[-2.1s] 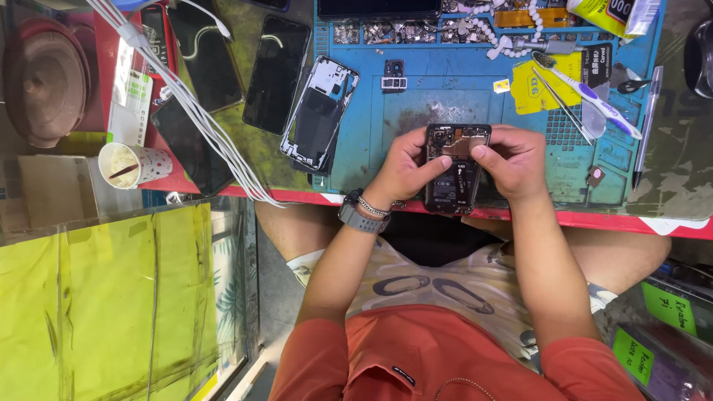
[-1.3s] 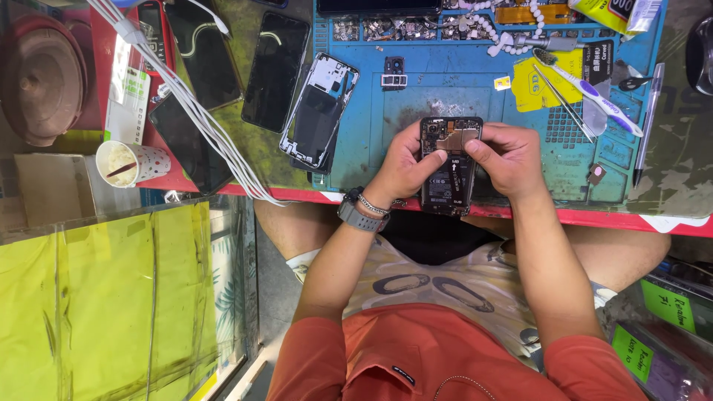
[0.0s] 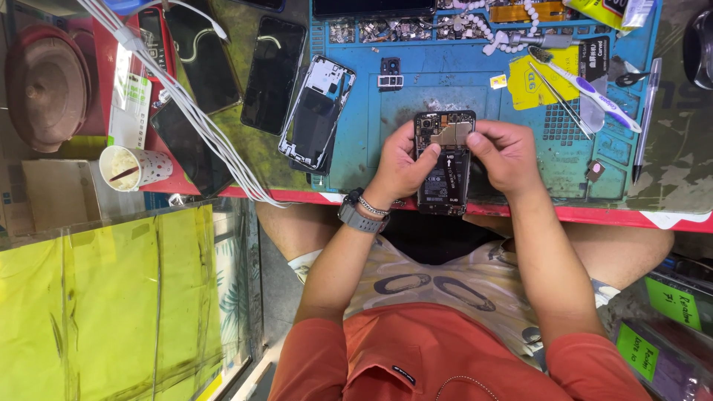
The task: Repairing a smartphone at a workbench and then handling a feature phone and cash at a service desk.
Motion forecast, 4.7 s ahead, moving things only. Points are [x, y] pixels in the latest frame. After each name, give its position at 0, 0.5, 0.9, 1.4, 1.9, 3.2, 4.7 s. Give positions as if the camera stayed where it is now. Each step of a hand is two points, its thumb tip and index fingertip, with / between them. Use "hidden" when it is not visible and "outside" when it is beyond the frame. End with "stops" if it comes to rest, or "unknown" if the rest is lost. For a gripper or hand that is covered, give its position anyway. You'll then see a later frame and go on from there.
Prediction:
opened smartphone with exposed battery: [443, 163] [443, 163] [447, 163] [440, 158] [431, 158] [418, 141] [431, 149]
left hand: [439, 141]/[441, 131] [440, 144]/[441, 137] [442, 147]/[443, 142] [444, 141]/[440, 126] [435, 143]/[430, 126] [418, 120]/[404, 107] [436, 132]/[434, 116]
right hand: [468, 134]/[458, 131] [459, 150]/[459, 143] [462, 147]/[464, 146] [455, 144]/[458, 147] [447, 152]/[442, 148] [455, 177]/[442, 145] [456, 171]/[459, 156]

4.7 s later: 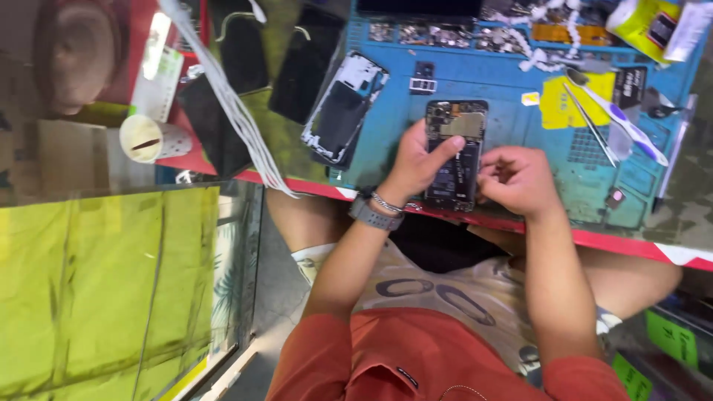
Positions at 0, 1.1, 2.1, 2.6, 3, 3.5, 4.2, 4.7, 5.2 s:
opened smartphone with exposed battery: [455, 155] [448, 141] [446, 138] [444, 138] [446, 140] [447, 143] [456, 151] [463, 163] [465, 166]
left hand: [462, 139]/[461, 124] [452, 119]/[446, 107] [452, 119]/[444, 107] [451, 121]/[441, 109] [451, 123]/[443, 111] [454, 123]/[446, 107] [466, 136]/[460, 122] [474, 147]/[469, 134] [477, 152]/[474, 140]
right hand: [473, 180]/[478, 166] [476, 188]/[470, 148] [477, 185]/[468, 145] [478, 189]/[470, 147] [476, 188]/[467, 146] [474, 192]/[469, 152] [479, 183]/[481, 166] [484, 179]/[489, 163] [492, 167]/[496, 158]

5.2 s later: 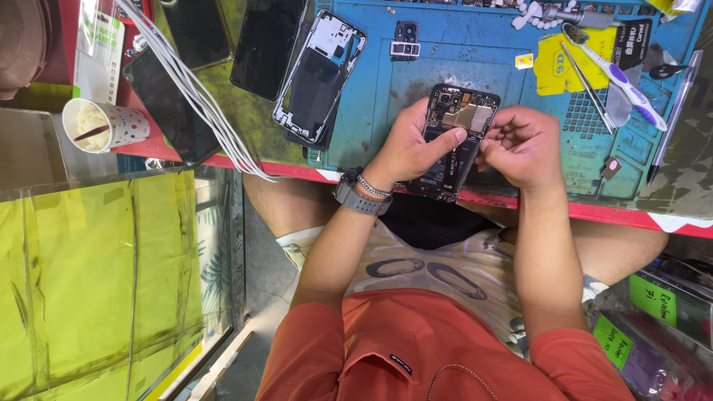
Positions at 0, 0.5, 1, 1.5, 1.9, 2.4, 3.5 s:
right hand: [481, 142]/[485, 131] [483, 135]/[487, 126] [483, 136]/[492, 129] [481, 137]/[492, 132] [484, 134]/[492, 135] [473, 136]/[482, 131] [475, 110]/[478, 117]

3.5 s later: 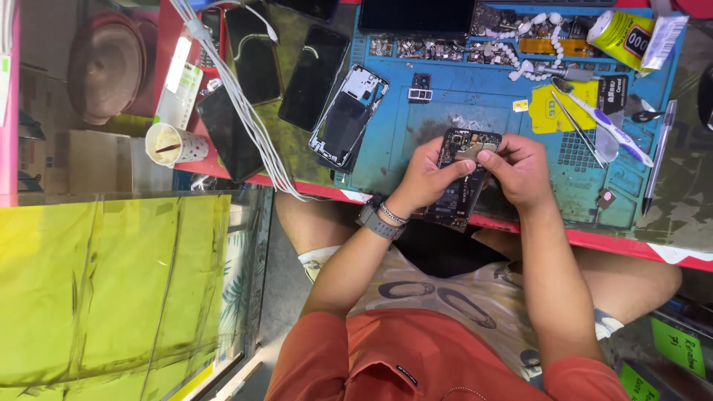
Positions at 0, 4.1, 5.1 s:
opened smartphone with exposed battery: [461, 178] [462, 173] [459, 197]
left hand: [475, 159]/[470, 150] [456, 146]/[458, 133] [447, 164]/[447, 145]

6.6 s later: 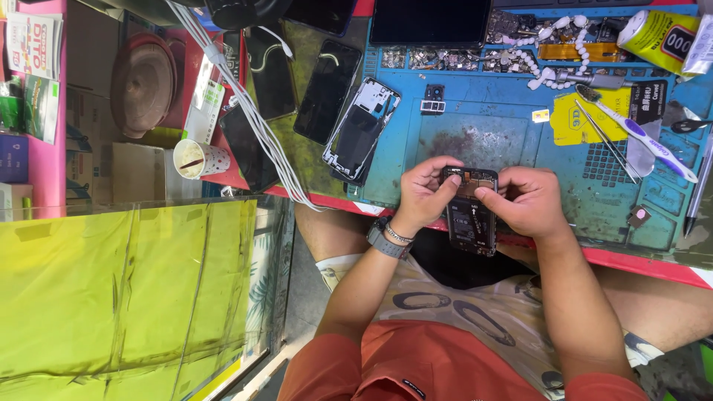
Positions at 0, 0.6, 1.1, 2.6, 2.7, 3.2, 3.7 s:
opened smartphone with exposed battery: [471, 209] [481, 200] [481, 199] [465, 202] [468, 182] [467, 164] [475, 174]
left hand: [458, 176]/[461, 161] [465, 170]/[469, 158] [462, 174]/[467, 157] [449, 161]/[454, 149] [442, 152]/[444, 142] [423, 150]/[418, 142] [431, 163]/[431, 147]
right hand: [481, 189]/[493, 198] [492, 173]/[505, 177] [499, 171]/[511, 170] [474, 172]/[479, 172] [475, 167]/[480, 154] [514, 187]/[522, 165] outside

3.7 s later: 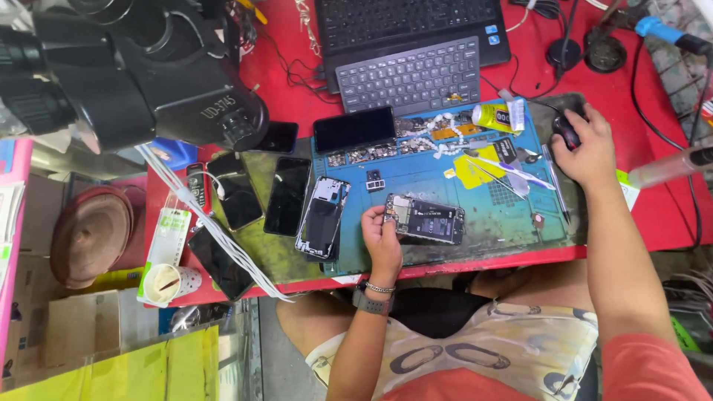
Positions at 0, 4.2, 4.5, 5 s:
opened smartphone with exposed battery: [424, 219] [313, 317] [187, 381] hidden
red and black feature phone: [197, 187] outside outside outside
left hand: [389, 220]/[385, 209] outside outside unknown
right hand: [556, 137]/[565, 111] [320, 344]/[322, 299] outside outside

